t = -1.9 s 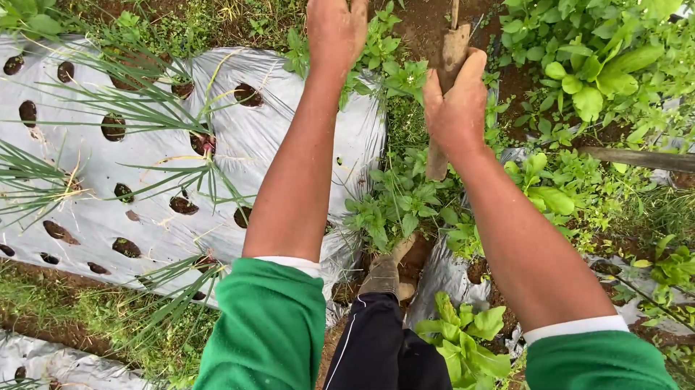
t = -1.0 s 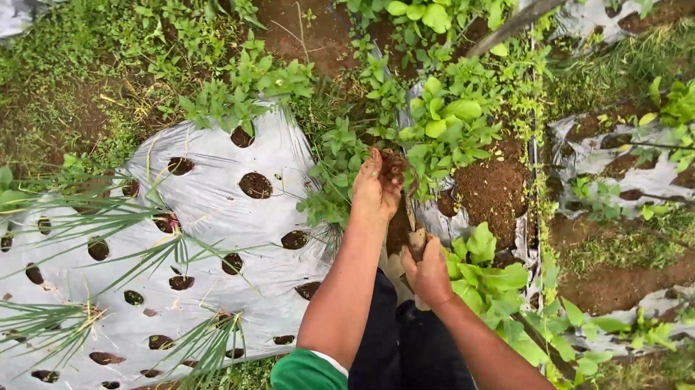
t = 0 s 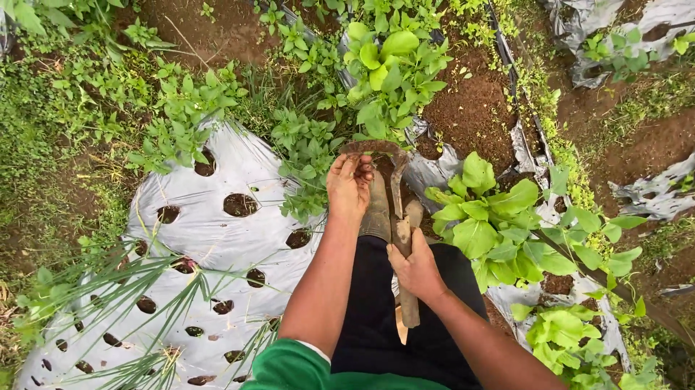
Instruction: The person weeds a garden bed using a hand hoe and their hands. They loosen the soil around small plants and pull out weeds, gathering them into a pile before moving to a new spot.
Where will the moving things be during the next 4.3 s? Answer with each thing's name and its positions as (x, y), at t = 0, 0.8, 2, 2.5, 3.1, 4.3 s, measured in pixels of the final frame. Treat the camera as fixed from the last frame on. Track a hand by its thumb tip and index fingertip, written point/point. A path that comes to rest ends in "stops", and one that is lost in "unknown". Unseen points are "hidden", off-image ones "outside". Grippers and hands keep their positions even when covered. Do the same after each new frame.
hand sickle with wooden handle: (402, 222) (577, 184) (527, 89) (535, 83) (515, 82) (531, 53)
left hand: (356, 157)/(356, 156) (364, 166)/(369, 171) (446, 141)/(431, 142) (428, 133)/(426, 133) (276, 135)/(249, 117) (490, 44)/(497, 23)
right hand: (391, 246)/(402, 236) (529, 206)/(543, 212) (501, 117)/(512, 118) (509, 111)/(520, 112) (491, 112)/(497, 113) (536, 51)/(525, 67)

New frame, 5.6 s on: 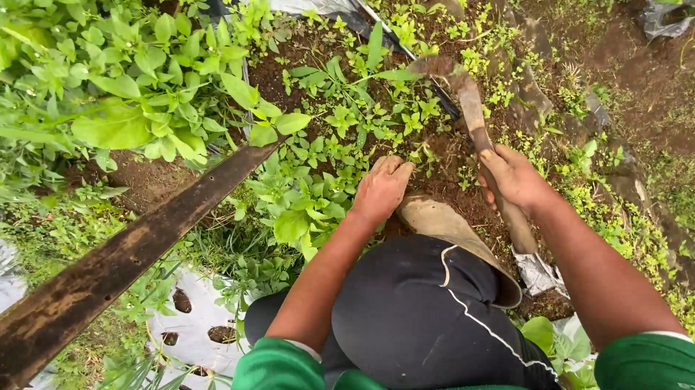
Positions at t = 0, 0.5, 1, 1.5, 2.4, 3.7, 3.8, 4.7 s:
hand sickle with wooden handle: (484, 146) (429, 98) (443, 102) (462, 124) (506, 185) (513, 173) (501, 159) (467, 98)
small weed clump with long green leaves: (345, 78) (345, 78) (345, 78) (345, 78) (345, 78) (345, 78) (345, 78) (316, 82)
left hand: (405, 172)/(409, 168) (392, 162)/(393, 156) (403, 171)/(411, 159) (411, 170)/(419, 153) (411, 163)/(416, 158) (412, 181)/(412, 174) (407, 172)/(405, 167) (365, 104)/(347, 75)
right hand: (488, 154)/(479, 160) (434, 107)/(436, 123) (450, 112)/(450, 129) (473, 139)/(468, 145) (519, 200)/(517, 211) (521, 190)/(518, 194) (503, 170)/(509, 183) (469, 131)/(475, 130)

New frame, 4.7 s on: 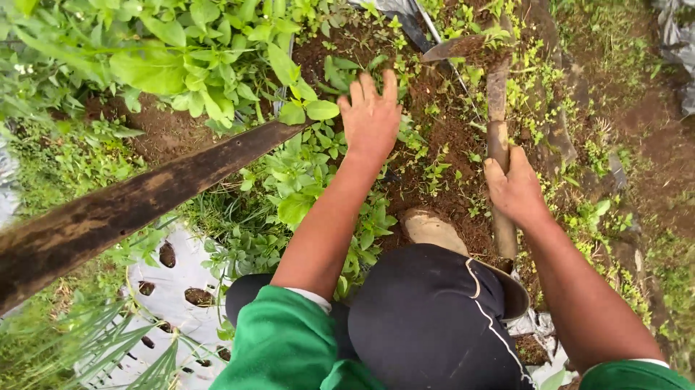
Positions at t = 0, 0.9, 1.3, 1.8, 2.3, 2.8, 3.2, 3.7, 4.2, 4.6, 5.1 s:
hand sickle with wooden handle: (496, 128) (468, 94) (466, 147) (478, 169) (500, 186) (511, 204) (514, 210) (516, 211) (477, 119) (446, 156) (453, 112)
small weed clump with long green leaves: (353, 74) (380, 103) (388, 116) (408, 128) (423, 158) (445, 154) (448, 151) (435, 146) (385, 110) (376, 96) (362, 95)
left hand: (395, 108)/(385, 75) (374, 119)/(376, 126) (378, 146)/(384, 147) (395, 160)/(393, 158) (416, 183)/(415, 152) (454, 209)/(454, 161) (415, 184)/(439, 169) (442, 196)/(436, 162) (374, 152)/(391, 133) (368, 141)/(382, 123) (360, 137)/(369, 128)
right hand: (490, 160)/(495, 161) (470, 143)/(481, 133) (491, 182)/(496, 166) (500, 203)/(506, 184) (520, 222)/(517, 210) (532, 240)/(527, 233) (523, 245)/(519, 238) (531, 251)/(537, 228) (477, 162)/(487, 151) (460, 192)/(467, 180) (457, 153)/(470, 144)

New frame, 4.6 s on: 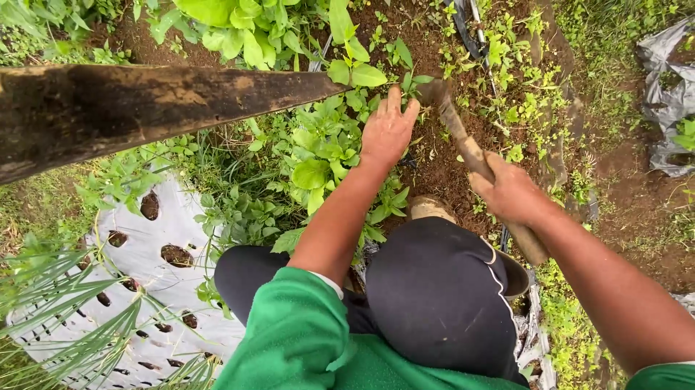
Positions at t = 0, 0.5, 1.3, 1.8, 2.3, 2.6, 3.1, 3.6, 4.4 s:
hand sickle with wooden handle: (468, 146) (488, 102) (466, 136) (468, 96) (463, 150) (443, 107) (470, 128) (470, 131) (499, 108)
small weed clump with long green leaves: (407, 78) (394, 74) (410, 58) (398, 98) (401, 96) (392, 97) (389, 99) (399, 84) (406, 70)
left hand: (392, 120)/(409, 106) (385, 115)/(395, 108) (393, 101)/(411, 78) (384, 142)/(397, 124) (382, 143)/(400, 120) (382, 137)/(392, 123) (381, 139)/(391, 124) (389, 129)/(401, 108) (421, 129)/(418, 93)
right hand: (476, 181)/(482, 173) (486, 141)/(495, 137) (470, 175)/(482, 159) (469, 138)/(479, 126) (472, 187)/(485, 166) (450, 149)/(461, 130) (477, 170)/(488, 152) (471, 173)/(487, 155) (491, 147)/(500, 138)

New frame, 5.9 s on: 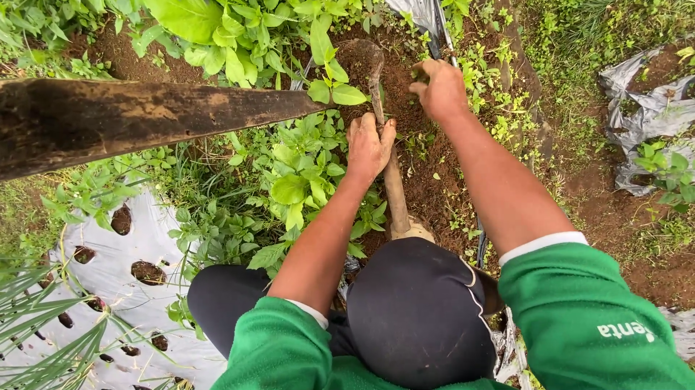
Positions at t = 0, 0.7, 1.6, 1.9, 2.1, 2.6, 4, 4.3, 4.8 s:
hand sickle with wooden handle: (383, 132) (378, 133) (364, 136) (354, 141) (347, 146) (337, 157) (447, 161) (433, 173) (433, 184)
left hand: (391, 123)/(379, 128) (388, 131)/(375, 131) (374, 136)/(363, 131) (364, 141)/(358, 135) (356, 140)/(352, 135) (347, 152)/(342, 144) (372, 176)/(356, 160) (355, 169)/(357, 175) (359, 172)/(359, 179)
right hand: (408, 86)/(413, 75) (425, 143)/(424, 138) (434, 133)/(435, 124) (393, 144)/(393, 114) (380, 155)/(365, 131) (385, 171)/(355, 145) (451, 198)/(461, 179) (441, 204)/(448, 178) (438, 213)/(446, 185)

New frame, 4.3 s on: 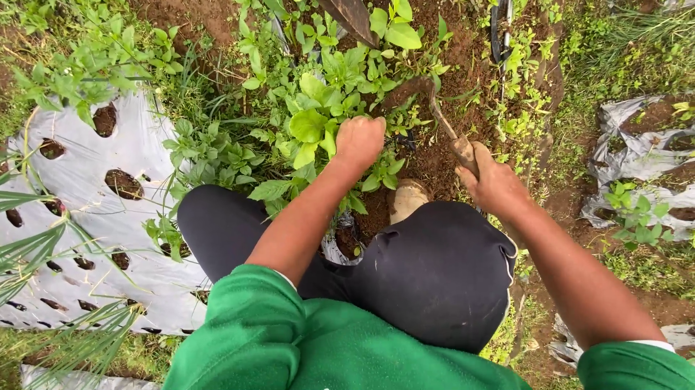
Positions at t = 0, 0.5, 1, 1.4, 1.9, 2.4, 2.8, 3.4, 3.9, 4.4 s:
hand sickle with wooden handle: (460, 145) (457, 156) (456, 149) (465, 139) (472, 135) (486, 138) (477, 140) (451, 139) (441, 133) (444, 139)
left hand: (375, 128)/(374, 135) (378, 132)/(375, 139) (382, 126)/(378, 140) (383, 121)/(387, 131) (376, 118)/(377, 126) (415, 125)/(425, 118) (379, 111)/(383, 109) (357, 124)/(365, 99) (334, 126)/(338, 131) (353, 128)/(351, 121)
right hand: (461, 176)/(472, 154) (455, 185)/(467, 161) (449, 172)/(471, 148) (462, 168)/(482, 138) (468, 164)/(488, 138) (468, 166)/(499, 143) (468, 171)/(484, 154) (447, 168)/(460, 149) (440, 161)/(453, 143) (436, 165)/(460, 142)

